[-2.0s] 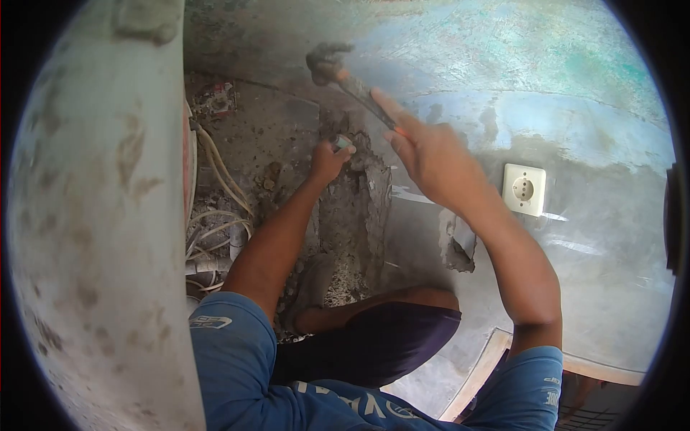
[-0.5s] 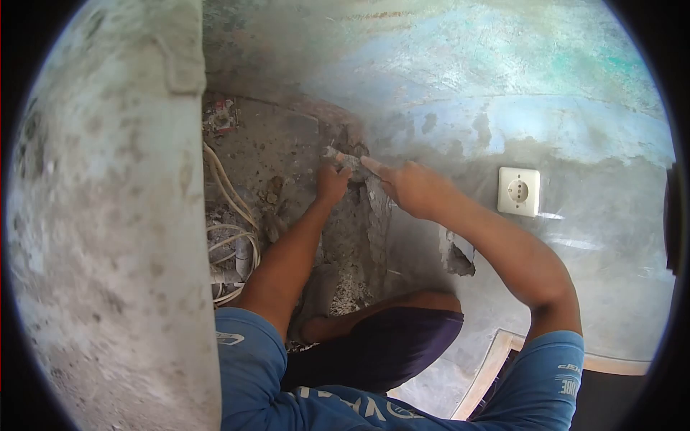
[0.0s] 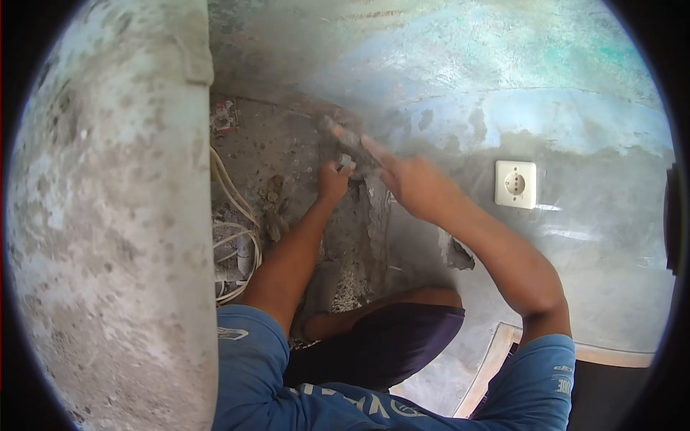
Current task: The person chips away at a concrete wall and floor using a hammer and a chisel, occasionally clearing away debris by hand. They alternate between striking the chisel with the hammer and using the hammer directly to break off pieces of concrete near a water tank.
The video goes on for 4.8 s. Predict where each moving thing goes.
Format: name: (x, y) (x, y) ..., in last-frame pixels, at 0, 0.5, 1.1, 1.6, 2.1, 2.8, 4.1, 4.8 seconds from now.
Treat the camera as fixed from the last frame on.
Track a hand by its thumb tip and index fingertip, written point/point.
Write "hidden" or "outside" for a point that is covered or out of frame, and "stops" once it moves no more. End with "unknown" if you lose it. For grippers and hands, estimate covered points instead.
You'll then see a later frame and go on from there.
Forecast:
claw hammer with orange and black handle: (364, 151) (346, 106) (378, 176) (404, 105) (393, 112) (380, 156) (442, 149) (372, 177)
left hand: (351, 168)/(346, 167) (355, 165)/(347, 170) (358, 165)/(348, 162) (352, 162)/(347, 166) (354, 164)/(346, 166) (355, 167)/(347, 161) (349, 157)/(346, 153) (352, 168)/(345, 161)
right hand: (385, 179)/(372, 141) (375, 161)/(368, 106) (391, 195)/(387, 157) (424, 160)/(432, 98) (397, 168)/(400, 117) (398, 190)/(397, 152) (441, 185)/(455, 152) (385, 193)/(383, 160)

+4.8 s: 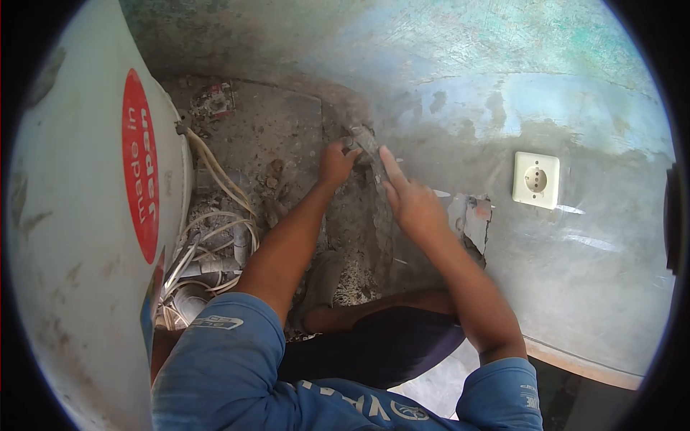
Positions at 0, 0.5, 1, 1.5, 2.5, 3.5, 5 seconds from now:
claw hammer with orange and black handle: (375, 164) (379, 174) (388, 164) (496, 150) (360, 190) (378, 201) (367, 179)
chisel with pale green handle: (350, 144) (355, 147) (346, 156) (343, 129) (353, 144) (365, 151) (352, 144)
left hand: (357, 153)/(349, 145) (360, 159)/(352, 150) (357, 157)/(351, 148) (347, 127)/(344, 123) (357, 147)/(355, 139) (371, 155)/(369, 144) (360, 148)/(357, 139)
right hand: (390, 182)/(388, 145) (387, 199)/(389, 163) (399, 193)/(404, 158) (489, 180)/(492, 156) (368, 216)/(377, 212) (378, 225)/(388, 233) (369, 201)/(379, 207)

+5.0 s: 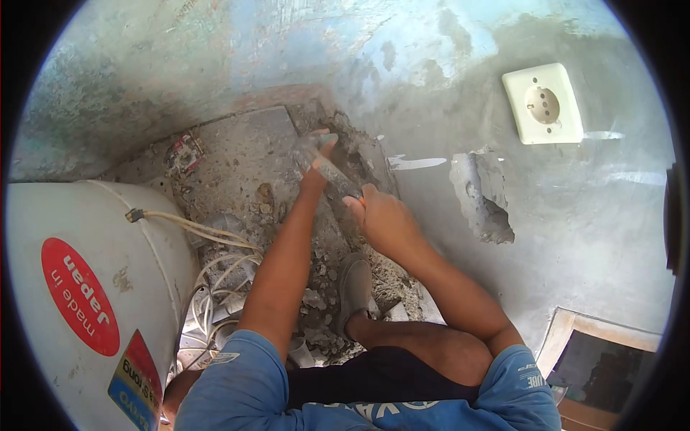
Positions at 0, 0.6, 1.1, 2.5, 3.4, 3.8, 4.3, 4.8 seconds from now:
claw hammer with orange and black handle: (337, 179) (274, 193) (314, 212) (352, 222) (329, 254) (328, 260) stops
chisel with pale green handle: (323, 140) (326, 143) (329, 139) (291, 136) (259, 197) (254, 198) (254, 192) (236, 189)
left hand: (333, 142)/(327, 133) (339, 144)/(332, 134) (341, 140)/(334, 132) (281, 130)/(277, 127) (269, 163)/(264, 170) (264, 162)/(258, 168) (268, 151)/(261, 158) (240, 144)/(237, 150)
right hand: (346, 204)/(365, 203) (324, 229)/(350, 215) (339, 238)/(355, 218) (372, 246)/(386, 247) (333, 277)/(344, 282) (332, 277)/(342, 274) (320, 168)/(325, 159) (323, 177)/(324, 165)

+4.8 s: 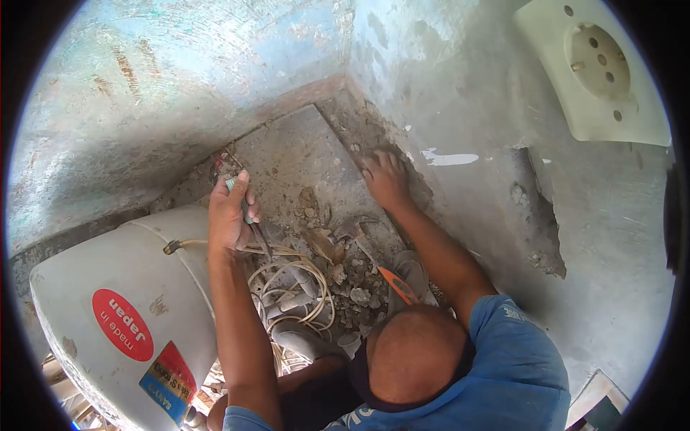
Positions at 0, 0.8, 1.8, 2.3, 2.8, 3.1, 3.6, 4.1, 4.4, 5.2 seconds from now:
claw hammer with orange and black handle: (377, 264) (377, 264) (374, 254) (379, 249) (294, 116) (219, 101) (170, 119) (202, 164) (151, 169) (210, 150)
chisel with pale green handle: (249, 215) (257, 211) (271, 168) (260, 165) (287, 142) (299, 128) (312, 117) (316, 118) (312, 113) (317, 110)
left hand: (244, 173)/(246, 177) (247, 169)/(253, 175) (265, 160)/(262, 149) (244, 159)/(244, 156) (280, 137)/(278, 137) (300, 125)/(295, 123) (321, 112)/(315, 108) (321, 112)/(322, 108) (320, 106)/(321, 116) (326, 106)/(324, 103)
right hand: (365, 174)/(364, 161) (397, 224)/(399, 215) (368, 269)/(386, 256) (369, 260)/(375, 249) (325, 129)/(317, 101) (244, 94)/(238, 64) (181, 114)/(176, 84) (222, 159)/(195, 142) (167, 164)/(147, 149) (238, 148)/(201, 129)

